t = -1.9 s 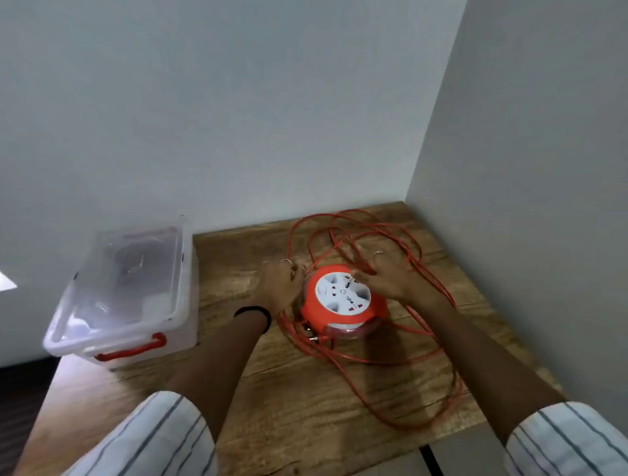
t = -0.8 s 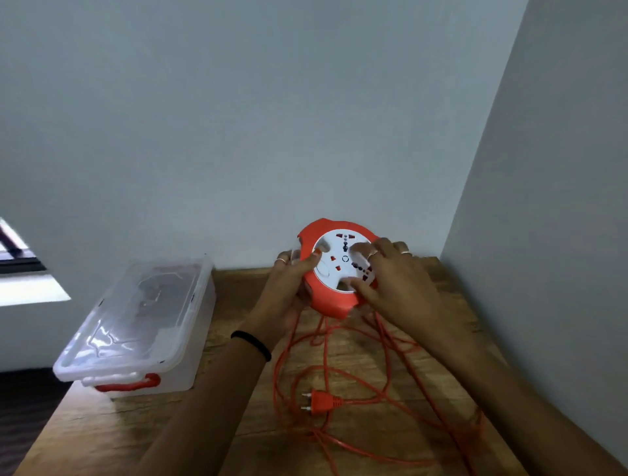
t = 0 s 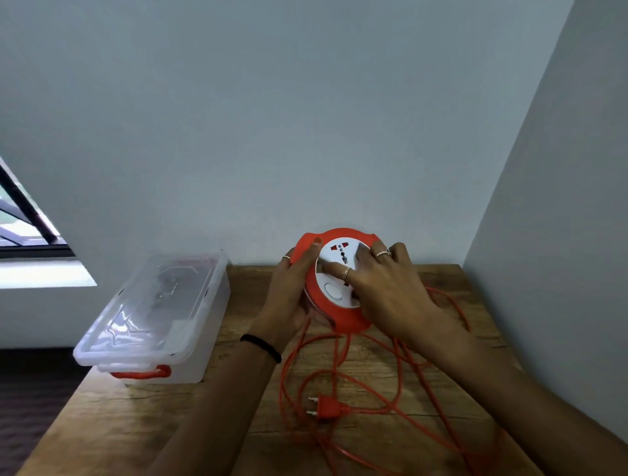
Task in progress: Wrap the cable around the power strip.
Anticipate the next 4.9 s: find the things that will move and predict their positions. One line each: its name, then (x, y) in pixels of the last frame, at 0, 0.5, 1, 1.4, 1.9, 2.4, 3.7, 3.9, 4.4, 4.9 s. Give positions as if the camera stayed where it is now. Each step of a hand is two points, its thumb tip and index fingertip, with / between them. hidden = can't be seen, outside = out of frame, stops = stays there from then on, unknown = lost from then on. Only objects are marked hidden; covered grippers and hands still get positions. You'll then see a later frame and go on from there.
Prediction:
orange and white round power strip reel: (341, 277) (345, 269) (340, 266) (344, 271) (342, 265) (342, 261) (337, 260) (338, 252) (327, 248) (310, 259)
orange cable with plug: (371, 391) (375, 391) (376, 388) (378, 391) (371, 389) (376, 390) (371, 391) (368, 393) (349, 387) (337, 396)
left hand: (320, 245)/(327, 245) (326, 245)/(322, 236) (312, 241)/(317, 238) (323, 239)/(324, 237) (319, 242)/(317, 235) (317, 237)/(320, 233) (314, 231)/(314, 227) (315, 229)/(316, 223) (303, 228)/(311, 226) (285, 237)/(297, 236)
right hand: (365, 291)/(328, 258) (332, 261)/(355, 232) (369, 278)/(329, 252) (367, 280)/(330, 249) (332, 246)/(354, 240) (360, 273)/(326, 242) (358, 270)/(323, 237) (324, 249)/(343, 209) (332, 256)/(337, 218) (344, 262)/(299, 253)

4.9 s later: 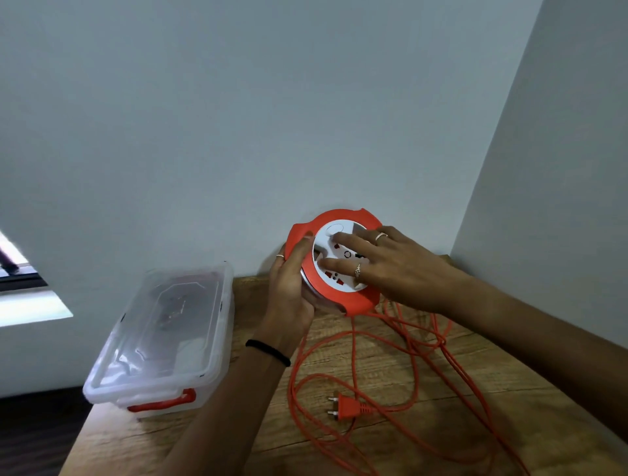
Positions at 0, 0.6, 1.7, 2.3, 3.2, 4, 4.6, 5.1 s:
orange and white round power strip reel: (339, 259) (340, 259) (332, 249) (343, 249) (351, 251) (352, 252) (348, 246) (339, 253)
orange cable with plug: (387, 389) (380, 384) (366, 381) (370, 381) (365, 379) (365, 381) (368, 382) (363, 382)
left hand: (310, 240)/(317, 238) (317, 233)/(323, 234) (305, 230)/(307, 227) (318, 228)/(322, 227) (328, 227)/(332, 229) (318, 224)/(327, 230) (323, 223)/(327, 222) (306, 231)/(313, 231)
right hand: (378, 258)/(327, 254) (358, 261)/(311, 251) (378, 254)/(326, 238) (355, 251)/(315, 224) (340, 253)/(336, 212) (387, 259)/(325, 252) (338, 251)/(344, 210) (384, 254)/(334, 229)

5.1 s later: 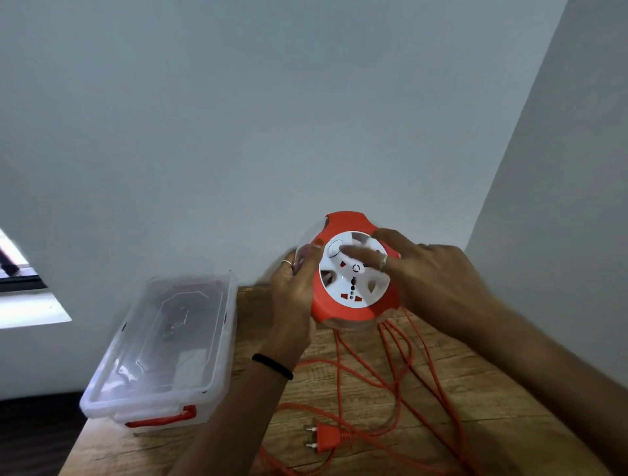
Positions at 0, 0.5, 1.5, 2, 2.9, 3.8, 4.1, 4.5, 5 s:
orange and white round power strip reel: (350, 269) (363, 271) (355, 268) (362, 275) (363, 267) (373, 262) (370, 263) (375, 264) (372, 255)
orange cable with plug: (373, 407) (378, 408) (376, 405) (379, 408) (378, 401) (386, 406) (388, 401) stops
left hand: (317, 246)/(323, 245) (333, 246)/(341, 247) (321, 243)/(328, 242) (332, 247)/(342, 246) (333, 243)/(345, 242) (356, 238)/(360, 230) (346, 240)/(348, 233) (351, 237)/(354, 231) (352, 231)/(350, 223)
right hand: (397, 272)/(346, 245) (391, 287)/(338, 276) (411, 273)/(359, 262) (378, 276)/(343, 265) (412, 274)/(361, 264) (357, 254)/(387, 239) (377, 256)/(383, 260) (386, 285)/(361, 246) (372, 274)/(365, 228)

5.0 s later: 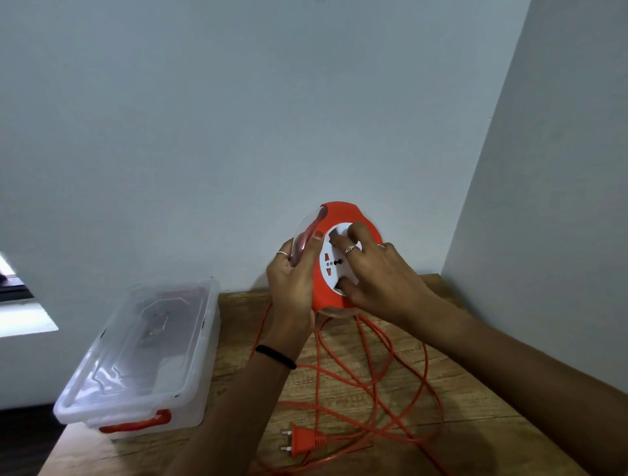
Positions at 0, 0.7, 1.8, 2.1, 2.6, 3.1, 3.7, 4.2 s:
orange and white round power strip reel: (341, 258) (336, 259) (357, 243) (361, 249) (348, 240) (375, 238) (357, 253) (353, 258)
orange cable with plug: (353, 398) (361, 392) (382, 385) (377, 379) (382, 367) (396, 357) (379, 347) (372, 346)
left hand: (319, 235)/(318, 227) (309, 237)/(311, 233) (337, 221)/(339, 215) (353, 230)/(349, 217) (316, 218)/(316, 214) (349, 212)/(350, 210) (343, 234)/(337, 225) (327, 239)/(327, 237)
right hand: (343, 276)/(336, 232) (360, 261)/(368, 252) (350, 257)/(356, 216) (357, 231)/(365, 238) (368, 255)/(372, 222) (356, 251)/(366, 201) (354, 224)/(384, 224) (375, 244)/(379, 233)

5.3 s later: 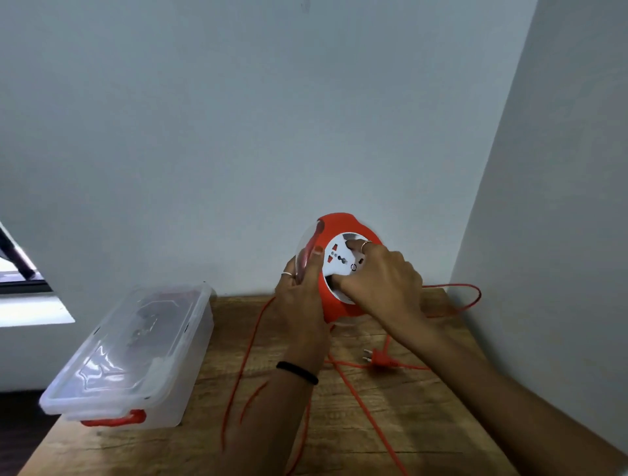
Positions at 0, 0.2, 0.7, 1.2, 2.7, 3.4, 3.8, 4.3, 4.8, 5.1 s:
orange and white round power strip reel: (342, 268) (348, 275) (344, 333) (339, 349) (349, 347) (349, 342) (352, 332) (350, 329) (347, 339) (347, 341)
orange cable with plug: (336, 366) (335, 369) (312, 423) (307, 427) (277, 387) (271, 387) (270, 388) (270, 387) (269, 396) (265, 402)
left hand: (320, 250)/(317, 244) (325, 265)/(324, 258) (321, 300)/(321, 312) (313, 325)/(315, 325) (338, 321)/(334, 322) (323, 311)/(321, 310) (326, 303)/(324, 297) (329, 297)/(329, 304) (318, 309)/(319, 308) (319, 308)/(323, 307)
right hand: (330, 268)/(347, 232) (333, 272)/(354, 240) (330, 340)/(321, 286) (330, 340)/(350, 316) (335, 318)/(355, 329) (359, 374)/(340, 318) (355, 357)/(332, 302) (336, 330)/(341, 280) (366, 323)/(369, 295) (386, 366)/(352, 317)

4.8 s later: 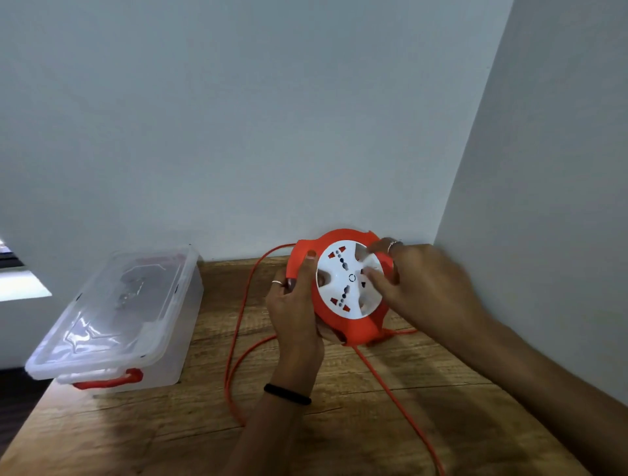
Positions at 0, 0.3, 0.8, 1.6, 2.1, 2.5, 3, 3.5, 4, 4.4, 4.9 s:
orange and white round power strip reel: (345, 284) (345, 286) (339, 275) (347, 281) (345, 274) (357, 289) (355, 298) (361, 291) (358, 282) (349, 239) (348, 252)
orange cable with plug: (270, 342) (266, 348) (308, 360) (267, 345) (277, 340) (272, 341) (307, 368) (278, 348) (314, 359) (316, 357) (329, 365)
left hand: (315, 257)/(315, 256) (316, 254)/(320, 254) (307, 239)/(312, 237) (319, 244)/(318, 245) (324, 256)/(318, 251) (325, 249)/(331, 258) (330, 249)/(313, 285) (340, 265)/(328, 286) (315, 247)/(312, 281) (314, 189)/(295, 228) (320, 180)/(291, 223)
right hand: (365, 267)/(366, 241) (383, 308)/(349, 263) (368, 294)/(324, 266) (339, 296)/(334, 252) (327, 261)/(351, 242) (340, 284)/(360, 257) (331, 307)/(347, 265) (350, 272)/(367, 278) (370, 301)/(359, 261) (346, 263)/(329, 212) (365, 193)/(373, 160)

